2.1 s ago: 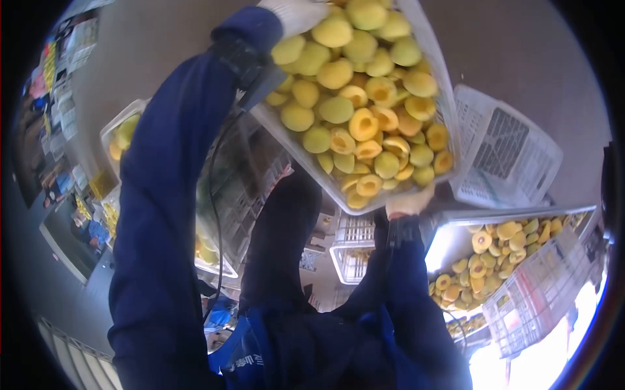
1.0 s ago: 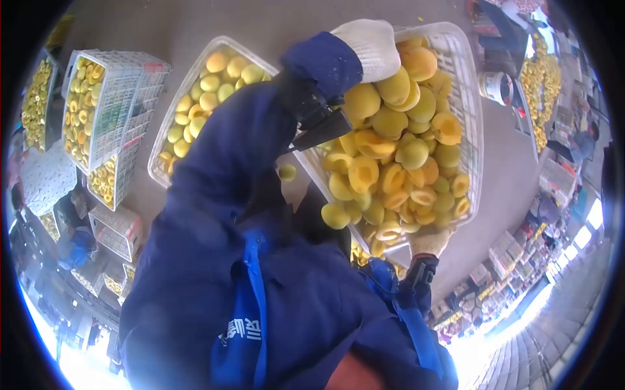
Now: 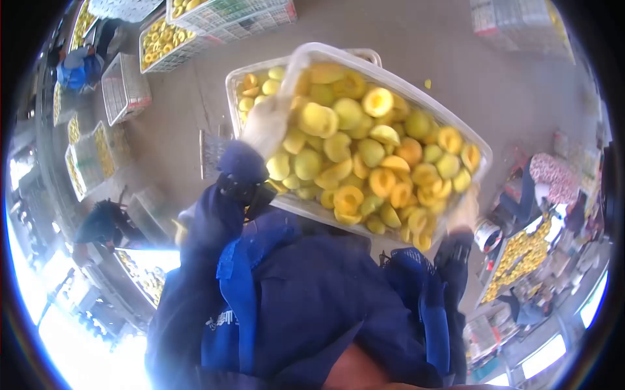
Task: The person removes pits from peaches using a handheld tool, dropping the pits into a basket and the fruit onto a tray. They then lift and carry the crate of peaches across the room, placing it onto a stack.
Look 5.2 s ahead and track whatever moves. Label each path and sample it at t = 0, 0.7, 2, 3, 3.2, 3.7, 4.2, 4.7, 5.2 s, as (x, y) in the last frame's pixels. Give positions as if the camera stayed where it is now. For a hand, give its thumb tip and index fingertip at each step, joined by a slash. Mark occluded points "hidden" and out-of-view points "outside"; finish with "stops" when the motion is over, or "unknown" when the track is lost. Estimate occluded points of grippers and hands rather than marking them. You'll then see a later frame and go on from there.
white plastic crate of peach halves: (369, 151) (310, 114) stops
yellow-green peach half: (455, 152) (455, 152) (455, 152) hidden hidden (470, 127) hidden hidden hidden
yellow-green peach half: hidden hidden (433, 104) (403, 126) (398, 129) (492, 113) hidden hidden hidden
left hand: (285, 99)/(287, 109) (205, 112)/(213, 121) (422, 117)/(420, 101) (419, 122)/(416, 110) (431, 124)/(427, 112) (447, 141)/(453, 123) (312, 165)/(305, 140) (307, 165)/(303, 134) (281, 95)/(268, 67)
right hand: (473, 182)/(460, 185) (425, 60)/(414, 86) (430, 83)/(434, 79) (387, 143)/(388, 141) (391, 134)/(393, 137) (463, 112)/(467, 98) (364, 131)/(365, 100) (320, 60)/(317, 37) (342, 98)/(339, 70)

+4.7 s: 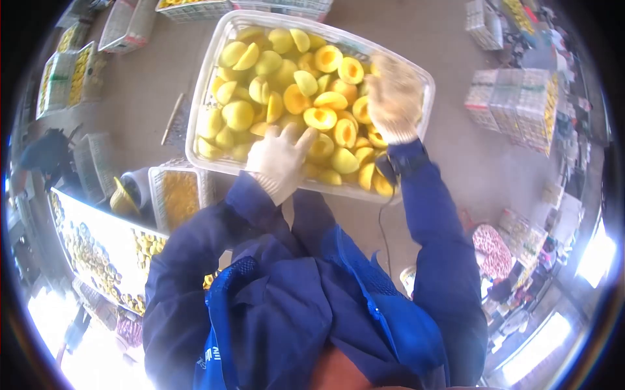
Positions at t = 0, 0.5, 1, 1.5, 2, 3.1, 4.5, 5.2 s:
left hand: (301, 166)/(310, 135) (316, 88)/(323, 56) (288, 52)/(287, 29) (226, 77)/(202, 57) (313, 84)/(315, 63) (243, 115)/(221, 81) (229, 195)/(203, 171) (152, 372)/(142, 369)
right hand: (367, 75)/(376, 56) (370, 116)/(379, 92) (339, 56)/(334, 36) (348, 53)/(354, 29) (385, 88)/(381, 76) (309, 151)/(307, 117) (362, 184)/(366, 151) (241, 118)/(243, 103)

